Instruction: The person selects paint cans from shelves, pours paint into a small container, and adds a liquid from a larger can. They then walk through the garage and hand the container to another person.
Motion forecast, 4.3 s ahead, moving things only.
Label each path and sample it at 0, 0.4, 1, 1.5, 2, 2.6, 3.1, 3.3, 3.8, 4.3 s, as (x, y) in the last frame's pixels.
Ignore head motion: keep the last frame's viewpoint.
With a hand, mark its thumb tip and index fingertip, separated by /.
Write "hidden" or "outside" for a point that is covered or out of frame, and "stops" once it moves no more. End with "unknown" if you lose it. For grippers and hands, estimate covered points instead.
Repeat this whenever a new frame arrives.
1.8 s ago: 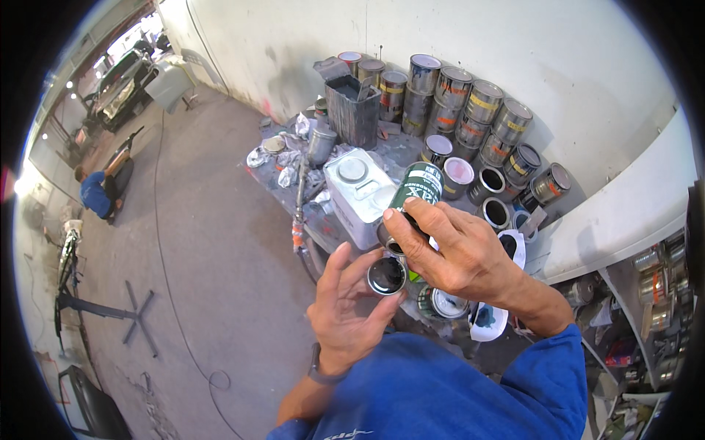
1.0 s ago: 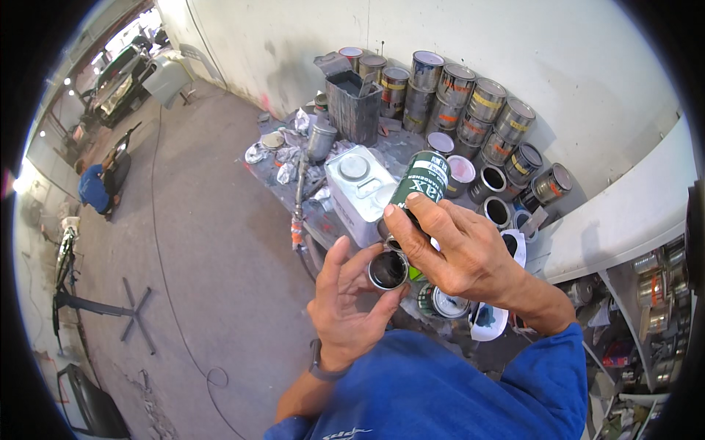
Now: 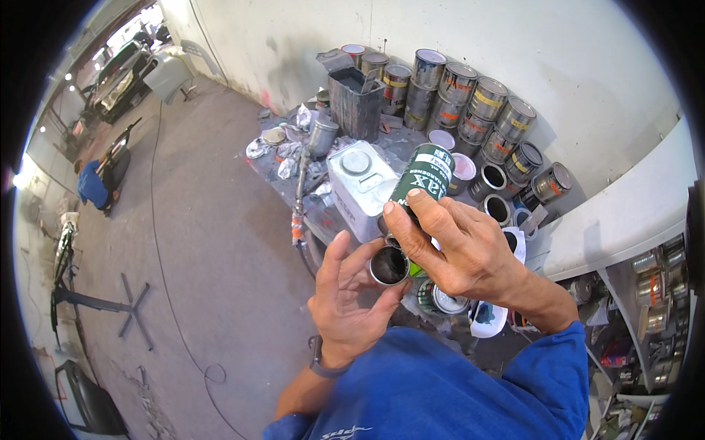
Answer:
small round paint container: (390, 267) (389, 269) (391, 270) (392, 265) (401, 261) (283, 286) (276, 295) (260, 291) (165, 258) (153, 163)
green hardener can: (420, 186) (419, 189) (422, 198) (438, 192) (433, 188) (483, 166) (466, 211) (467, 215) hidden hidden
right hand: (417, 233)/(392, 208) (416, 238)/(391, 213) (425, 240)/(405, 208) (439, 240)/(424, 190) (428, 231)/(413, 202) (480, 175)/(488, 148) (470, 214)/(474, 199) (478, 216)/(476, 201) (398, 200)/(401, 184) (252, 173)/(253, 168)

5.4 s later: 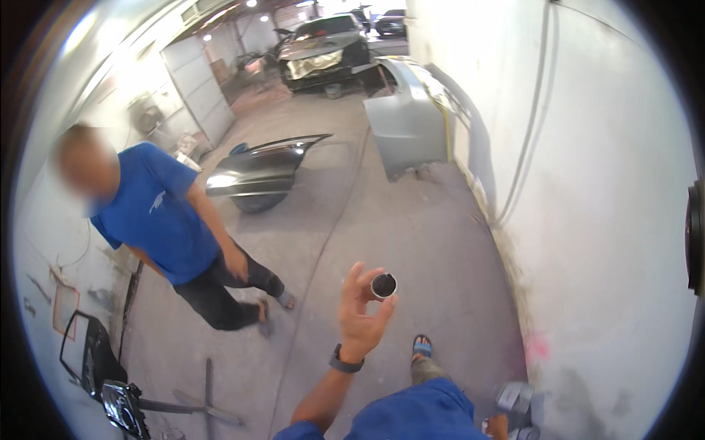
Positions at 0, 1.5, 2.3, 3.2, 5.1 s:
small round paint container: (383, 286) (314, 85) (325, 62) (342, 44) (384, 29)
left hand: (392, 298)/(357, 262) (310, 95)/(319, 96) (321, 67)/(323, 66) (339, 48)/(342, 47) (382, 31)/(383, 31)
right hand: (489, 417)/(493, 415) (316, 91)/(316, 88) (345, 64)/(346, 63) (364, 93)/(366, 95) (401, 53)/(402, 54)

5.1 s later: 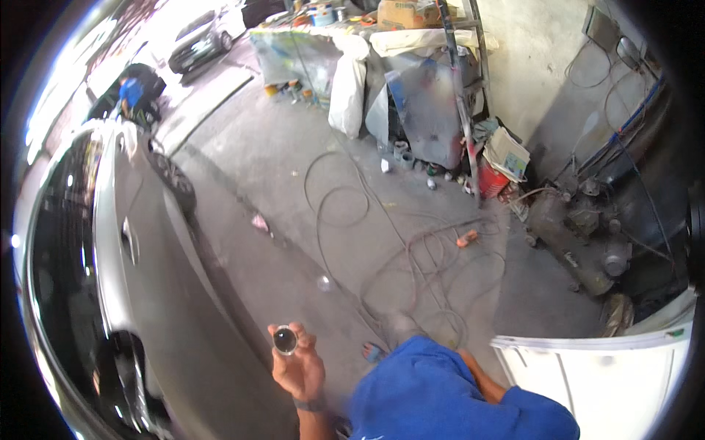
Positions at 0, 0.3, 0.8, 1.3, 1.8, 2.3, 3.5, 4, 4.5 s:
small round paint container: (285, 340) (251, 162) (232, 84) (233, 47) (229, 39) (241, 30) (259, 25) stops
left hand: (274, 351)/(269, 332) (240, 172)/(248, 158) (225, 91)/(231, 85) (228, 52)/(233, 49) (226, 42)/(230, 40) (240, 33)/(242, 31) (272, 20)/(274, 19) (257, 16)/(258, 16) (252, 18)/(254, 18)
right hand: (448, 345)/(449, 340) (414, 310)/(418, 313) (292, 76)/(294, 74) (316, 141)/(320, 143) (260, 40)/(262, 40) (256, 29)/(258, 29) (255, 24)/(257, 22) (257, 17)/(258, 15) (253, 19)/(253, 20)

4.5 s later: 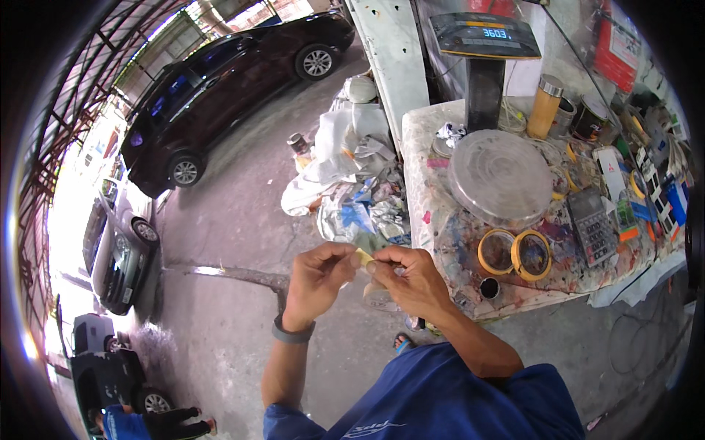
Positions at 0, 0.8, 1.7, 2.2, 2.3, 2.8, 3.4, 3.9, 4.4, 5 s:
thin pale masking tape roll: (377, 280) (420, 310) (449, 328) (421, 224) (428, 223) (457, 223) stops
small thin stick with tape tip: hidden hidden (375, 210) (375, 227) (369, 227) (434, 242) (442, 247) (450, 252) (438, 253) (441, 248)
left hand: (354, 263)/(357, 253) (397, 261)/(398, 265) (362, 195)/(372, 203) (359, 219)/(366, 216) (355, 220)/(361, 217) (433, 229)/(440, 229) (450, 228)/(448, 225) (442, 250)/(446, 252) (414, 241)/(423, 233) (430, 257)/(431, 238)
right hand: (374, 267)/(369, 266) (411, 279)/(421, 277) (431, 273)/(427, 276) (441, 209)/(443, 199) (452, 217)/(455, 206) (474, 242)/(485, 242) (500, 261)/(512, 252) (457, 268)/(455, 264) (449, 252)/(442, 258) (454, 236)/(445, 242)

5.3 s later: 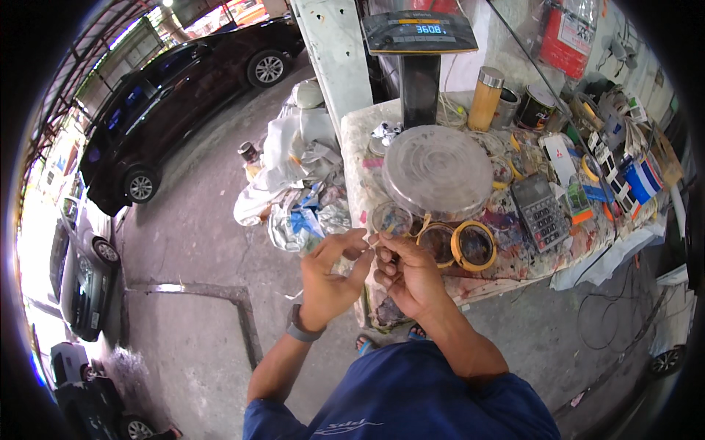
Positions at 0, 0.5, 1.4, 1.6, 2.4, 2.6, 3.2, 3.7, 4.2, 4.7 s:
small round paint container: (430, 283) (430, 283) (430, 283) (430, 283) (430, 283) (430, 283) (430, 283) (429, 285) (377, 305) (181, 352)
small thin stick with tape tip: (372, 244) (373, 246) (370, 255) (383, 259) (469, 304) (477, 302) (476, 298) (470, 294) (433, 287) hidden
left hand: (368, 256)/(364, 233) (366, 257)/(364, 242) (355, 262)/(355, 257) (349, 265)/(352, 260) (318, 279)/(320, 273) (307, 280)/(314, 273) (290, 283)/(310, 274) (431, 304)/(424, 269) (384, 315)/(370, 286) (187, 356)/(177, 344)
right hand: (388, 232)/(375, 240) (389, 237)/(375, 240) (382, 257)/(382, 248) (384, 261)/(383, 251) (480, 309)/(475, 300) (487, 306)/(482, 298) (489, 299)/(487, 294) (484, 300)/(479, 290) (441, 297)/(436, 285) (282, 306)/(282, 306)

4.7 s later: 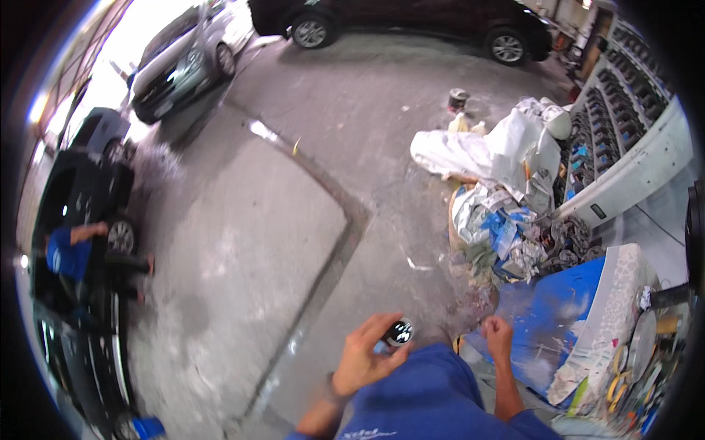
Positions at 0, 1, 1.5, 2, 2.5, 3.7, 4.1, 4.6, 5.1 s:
small round paint container: (399, 332) (209, 96) (220, 59) (219, 37) (223, 28) (248, 6) (254, 2) outside outside
left hand: (407, 345)/(401, 317) (214, 101)/(210, 99) (223, 62)/(220, 61) (222, 40)/(219, 39) (225, 30)/(223, 30) (249, 7)/(248, 6) (255, 3)/(255, 2) outside outside
right hand: (490, 324)/(488, 323) (299, 111)/(302, 113) (310, 88)/(313, 88) (267, 53)/(268, 54) (269, 46)/(269, 46) (251, 5)/(251, 5) (263, 2)/(263, 3) outside (291, 3)/(291, 4)

